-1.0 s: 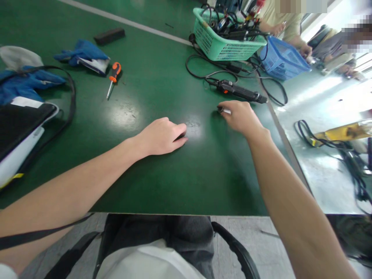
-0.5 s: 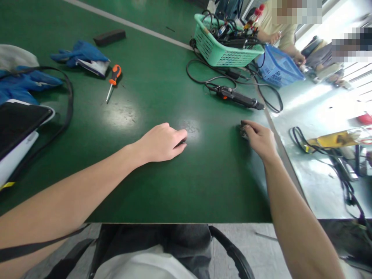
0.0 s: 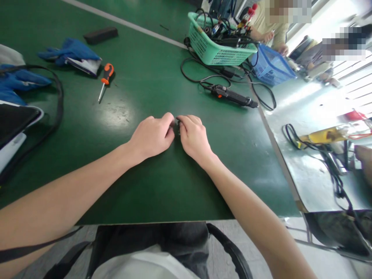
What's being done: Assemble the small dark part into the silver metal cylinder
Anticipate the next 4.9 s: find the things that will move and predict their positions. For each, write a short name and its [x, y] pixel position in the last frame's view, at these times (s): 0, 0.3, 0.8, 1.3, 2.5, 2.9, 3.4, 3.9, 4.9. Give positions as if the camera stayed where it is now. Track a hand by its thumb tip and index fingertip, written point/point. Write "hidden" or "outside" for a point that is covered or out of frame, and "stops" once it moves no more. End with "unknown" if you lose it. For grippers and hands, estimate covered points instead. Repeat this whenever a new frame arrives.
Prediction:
short silver metal cylinder: [206, 130] [179, 129] [186, 133] [193, 143] stops
left hand: [170, 129]/[171, 126] [171, 130]/[171, 126] [175, 132]/[184, 122] [173, 132]/[183, 123] [179, 145]/[175, 145] stops
right hand: [184, 124]/[175, 121] [183, 123]/[176, 115] [185, 140]/[182, 132] [192, 146]/[188, 143] [186, 148]/[184, 142] stops

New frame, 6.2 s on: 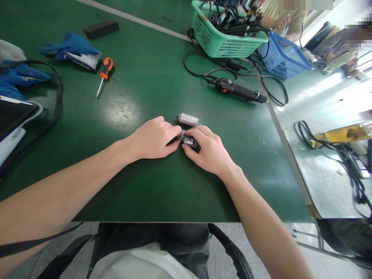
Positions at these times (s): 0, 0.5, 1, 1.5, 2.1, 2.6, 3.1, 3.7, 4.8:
short silver metal cylinder: [190, 141] [191, 141] [191, 140] [192, 140] [191, 141] [191, 141] [191, 143] [243, 134] [250, 135]
right hand: [186, 145]/[183, 140] [187, 144]/[184, 139] [187, 144]/[183, 137] [187, 144]/[183, 137] [187, 144]/[183, 138] [188, 144]/[183, 137] [188, 146]/[181, 141] [243, 136]/[236, 132] unknown

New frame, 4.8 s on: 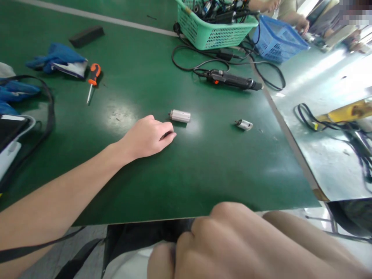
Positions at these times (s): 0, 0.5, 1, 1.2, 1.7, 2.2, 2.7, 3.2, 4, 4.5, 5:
long silver metal cylinder: [180, 116] [180, 116] [178, 115] [177, 115] [182, 133] stops

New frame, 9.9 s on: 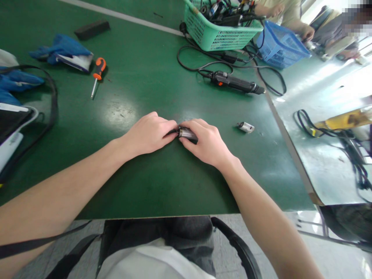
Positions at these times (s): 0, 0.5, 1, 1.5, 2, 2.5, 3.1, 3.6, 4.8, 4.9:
long silver metal cylinder: [188, 134] [189, 133] [189, 133] [189, 133] [185, 134] [216, 103] hidden hidden [185, 111] [185, 112]
short silver metal cylinder: [246, 127] [246, 127] [246, 127] [246, 127] [246, 127] hidden hidden hidden [185, 125] [187, 126]
left hand: [176, 134]/[174, 133] [175, 133]/[172, 134] [177, 133]/[173, 135] [177, 134]/[174, 135] [179, 135]/[169, 133] [178, 134]/[170, 134] [173, 131]/[172, 132] [168, 126]/[170, 123] stops
right hand: [184, 138]/[178, 129] [186, 137]/[180, 129] [185, 137]/[179, 129] [185, 137]/[179, 129] [185, 137]/[175, 134] [218, 105]/[209, 103] [224, 121]/[216, 114] [177, 123]/[170, 111] [185, 130]/[180, 125] [186, 131]/[181, 126]

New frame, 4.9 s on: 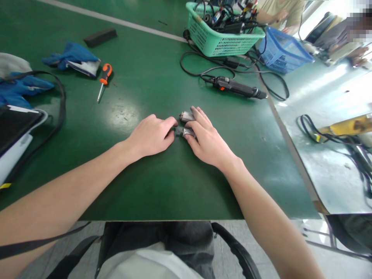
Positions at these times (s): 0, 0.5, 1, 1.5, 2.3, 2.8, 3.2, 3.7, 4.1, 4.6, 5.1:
short silver metal cylinder: [188, 132] [184, 139] [184, 142] [186, 142] [187, 142] [188, 142] stops
small thin dark part: [171, 130] [172, 138] stops
left hand: [172, 131]/[174, 128] [176, 139]/[174, 140] [176, 142]/[171, 144] [178, 142]/[174, 141] stops
right hand: [187, 135]/[183, 130] [184, 142]/[178, 139] [181, 145]/[181, 141] [182, 145]/[182, 140] [184, 145]/[184, 140] [185, 145]/[184, 140] stops

